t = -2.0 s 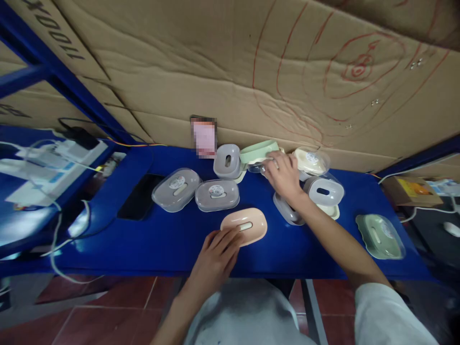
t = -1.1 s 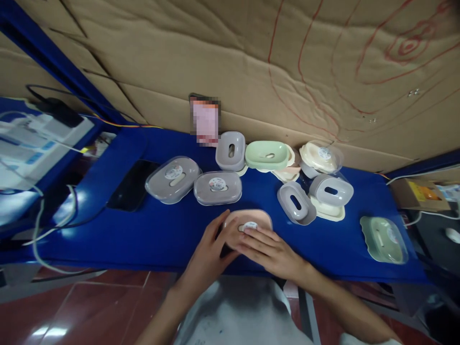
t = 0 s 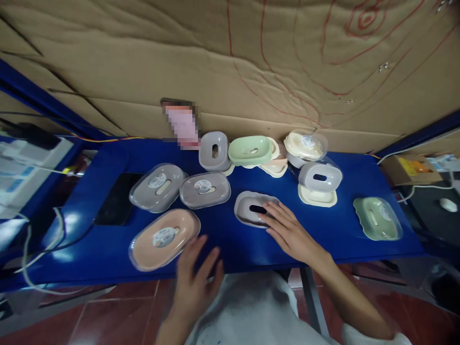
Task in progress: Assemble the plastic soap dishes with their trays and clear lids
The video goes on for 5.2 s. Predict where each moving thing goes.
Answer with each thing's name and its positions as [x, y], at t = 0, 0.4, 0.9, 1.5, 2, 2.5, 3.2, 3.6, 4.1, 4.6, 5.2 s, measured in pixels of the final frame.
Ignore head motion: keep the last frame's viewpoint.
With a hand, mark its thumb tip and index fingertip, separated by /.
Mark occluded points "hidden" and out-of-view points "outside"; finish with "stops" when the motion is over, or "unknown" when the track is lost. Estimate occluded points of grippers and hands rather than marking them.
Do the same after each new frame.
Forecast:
grey soap dish: [257, 209] [250, 213] [245, 208] [276, 216] [271, 212] [249, 222] [251, 222] [252, 218] [254, 221] [252, 231] [167, 193]
cream drip tray: [317, 196] [316, 197] [275, 213] [276, 198] hidden hidden hidden hidden hidden hidden hidden
clear lid with sticker: [307, 144] [307, 144] [307, 144] [307, 144] [307, 144] [307, 144] [308, 144] [302, 169] [254, 219] [251, 229] [163, 190]
grey soap dish: [320, 177] [320, 177] [320, 177] [320, 177] [320, 177] [320, 177] [320, 177] [320, 177] [320, 177] [320, 177] [297, 202]
left hand: [214, 260]/[217, 249] [247, 234]/[253, 227] [227, 210]/[229, 201] [262, 200]/[267, 200] [259, 228]/[265, 215] [241, 244]/[248, 229] [243, 241]/[248, 229] [243, 235]/[249, 223] [245, 239]/[246, 211] [239, 245]/[238, 221] [183, 222]/[135, 195]
right hand: [271, 230]/[258, 215] [310, 213]/[306, 200] [280, 232]/[268, 221] [281, 235]/[277, 217] [276, 229]/[269, 216] [261, 240]/[248, 233] [306, 160]/[314, 132] [298, 190]/[307, 161] [263, 238]/[253, 219] [267, 249]/[269, 219] [301, 222]/[301, 204]

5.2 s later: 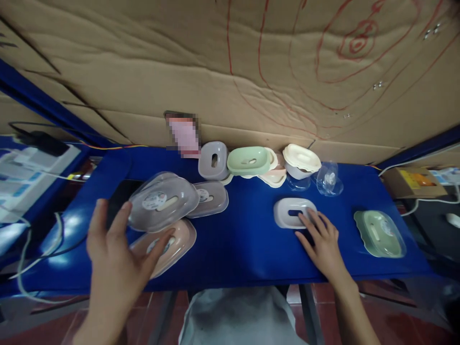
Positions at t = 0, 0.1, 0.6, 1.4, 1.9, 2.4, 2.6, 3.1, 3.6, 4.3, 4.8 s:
grey soap dish: [295, 213] [274, 215] [253, 234] [244, 244] [246, 252] [252, 243] [253, 242] [254, 239] [243, 245] [228, 253] [241, 238]
cream drip tray: [272, 158] [272, 158] [272, 158] [272, 158] [272, 158] [272, 158] [272, 158] [272, 158] [272, 158] [265, 195] [242, 241]
clear lid with sticker: hidden hidden hidden [271, 165] [271, 169] [269, 175] [267, 179] [283, 212] [289, 224] [276, 228] [276, 228]
green soap dish: [249, 161] [249, 161] [249, 162] [252, 223] [248, 207] stops
left hand: [178, 232]/[131, 205] [198, 241]/[182, 219] [243, 254]/[250, 246] [235, 255]/[240, 241] [235, 270]/[239, 268] [243, 263]/[246, 259] [243, 262]/[247, 258] [241, 258]/[247, 241] [229, 263]/[234, 257] [208, 282]/[212, 274] [230, 261]/[236, 254]
right hand: [299, 234]/[299, 215] [287, 237]/[284, 217] [256, 177]/[249, 168] [274, 239]/[266, 233] [275, 184]/[271, 169] [268, 180]/[266, 169] [264, 181]/[266, 165] [290, 231]/[289, 216] [305, 235]/[300, 222] [266, 219]/[262, 213] [262, 268]/[259, 257]

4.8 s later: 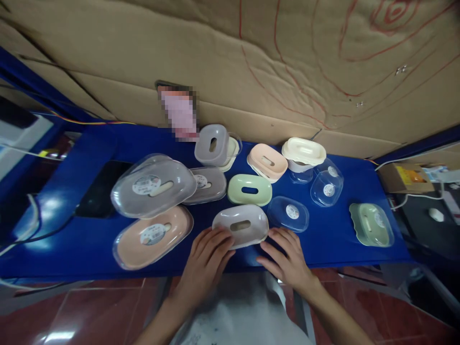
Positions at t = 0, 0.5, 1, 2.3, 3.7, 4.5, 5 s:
grey soap dish: [240, 226] [242, 231] [242, 234] [172, 215] [138, 186] stops
clear lid with sticker: [289, 214] [294, 216] [298, 224] [160, 217] [134, 178] stops
green soap dish: [249, 190] [249, 190] [256, 195] [259, 193] [249, 216] [253, 194] [254, 172]
peach soap dish: [267, 161] [267, 161] [267, 161] [267, 161] [269, 165] [329, 210] [323, 221]
cream drip tray: [266, 174] [266, 174] [266, 174] [266, 174] [266, 174] [298, 184] [297, 226]
left hand: [229, 249]/[235, 242] [231, 250]/[236, 245] [229, 253]/[234, 241] [172, 238]/[118, 213] [243, 235]/[253, 228] [258, 220]/[264, 207] [268, 237]/[277, 226]
right hand: [261, 255]/[258, 245] [268, 221]/[257, 208] [270, 216]/[263, 201] [278, 237]/[282, 213] [268, 182]/[267, 170] [292, 216]/[292, 199] [298, 245]/[299, 230]

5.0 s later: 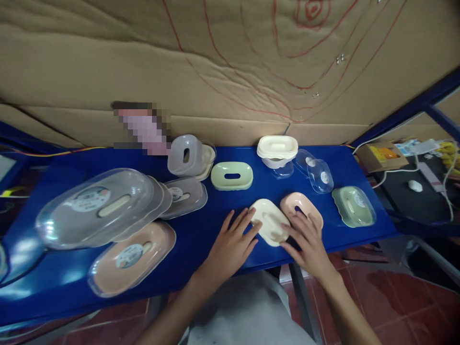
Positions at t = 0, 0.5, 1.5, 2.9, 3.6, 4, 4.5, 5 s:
green soap dish: [232, 175] [232, 175] [232, 175] [232, 175] [261, 202] [256, 241] [268, 239] [265, 224]
peach soap dish: [303, 212] [236, 234] [223, 234] [220, 230] [205, 228] stops
cream drip tray: [270, 221] [234, 237] [220, 232] hidden hidden hidden hidden hidden
clear lid with sticker: hidden hidden [259, 175] [224, 227] [204, 223] stops
cream drip tray: [277, 147] [277, 147] [277, 147] [277, 147] [277, 147] [277, 147] [281, 202] [266, 226]
left hand: [254, 237]/[262, 225] [223, 252]/[230, 236] [217, 252]/[220, 237] [210, 255]/[208, 236] [238, 271]/[254, 258] [241, 267]/[256, 253] [257, 264]/[267, 254] [267, 249]/[274, 240]
right hand: [285, 239]/[283, 225] [243, 256]/[229, 245] [279, 174]/[270, 170] [226, 250]/[218, 225] [269, 218]/[261, 207] [283, 175]/[280, 160] [292, 221]/[284, 216] [284, 241]/[276, 229]

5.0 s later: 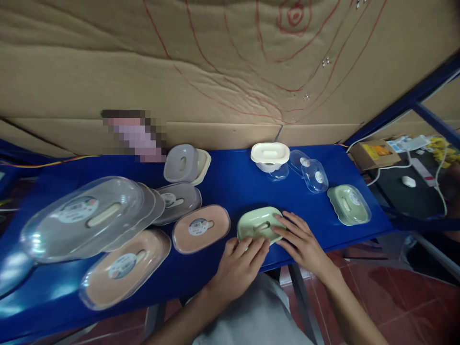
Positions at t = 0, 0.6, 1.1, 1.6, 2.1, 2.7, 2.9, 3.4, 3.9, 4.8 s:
peach soap dish: [126, 268] [126, 268] [126, 268] [126, 268] [126, 268] [126, 268] [126, 268] [117, 272] [124, 272] [124, 272]
green soap dish: [261, 226] [250, 241] [257, 244] [262, 241] [262, 237] [176, 235] [173, 232] [168, 232] stops
cream drip tray: [262, 228] [251, 241] [258, 243] hidden hidden hidden hidden hidden hidden hidden
clear lid with sticker: [315, 175] [315, 175] [306, 189] [265, 240] [267, 233] [177, 231] [174, 227] [169, 225] stops
grey soap dish: [181, 164] [181, 164] [181, 164] [181, 164] [181, 164] [181, 164] [181, 164] [181, 164] [179, 162] [250, 203]
cream drip tray: [203, 167] [203, 167] [203, 167] [203, 167] [203, 167] [203, 167] [203, 167] [203, 167] [203, 167] [192, 167]
left hand: [263, 251]/[270, 242] [245, 270]/[256, 256] [243, 264]/[255, 256] [250, 260]/[249, 234] [240, 264]/[243, 248] [202, 286]/[212, 284] [204, 277]/[214, 272] [130, 279]/[106, 274] [158, 292]/[160, 292] [254, 262]/[268, 246]
right hand: [281, 242]/[271, 230] [278, 240]/[267, 225] [299, 198]/[308, 183] [267, 264]/[253, 250] [273, 255]/[266, 240] [197, 247]/[175, 244] [203, 230]/[177, 236] [197, 232]/[177, 234] [205, 182]/[176, 180] [224, 171]/[203, 168]

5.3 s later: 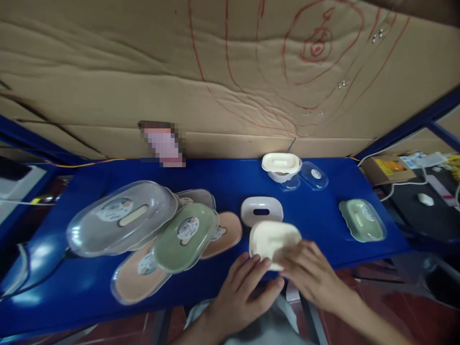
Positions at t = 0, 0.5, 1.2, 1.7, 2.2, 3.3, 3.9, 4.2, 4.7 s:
grey soap dish: [262, 211] [268, 211] [264, 258] [265, 258] [265, 257] [268, 252] [264, 206] [222, 185] [222, 185]
cream drip tray: [275, 243] [262, 258] [264, 257] [263, 256] hidden hidden hidden hidden hidden
clear lid with sticker: [314, 175] [314, 175] [312, 176] [268, 254] [268, 255] [269, 250] [265, 204] [223, 182] [223, 182]
cream drip tray: [281, 163] [281, 163] [281, 163] [281, 163] [281, 163] [281, 163] [281, 163] [279, 161] [263, 234]
left hand: [267, 283]/[280, 279] [251, 284]/[260, 272] [254, 280]/[264, 268] [253, 277]/[254, 257] [253, 276]/[255, 252] [257, 276]/[259, 253] [252, 274]/[255, 254] [250, 275]/[256, 261] [261, 276]/[269, 257]
right hand: [285, 270]/[269, 265] [279, 230]/[270, 220] [302, 182]/[312, 167] [276, 280]/[269, 257] [267, 276]/[258, 257] [279, 273]/[270, 252] [269, 226]/[274, 200] [270, 179]/[270, 162] [277, 255]/[267, 236]

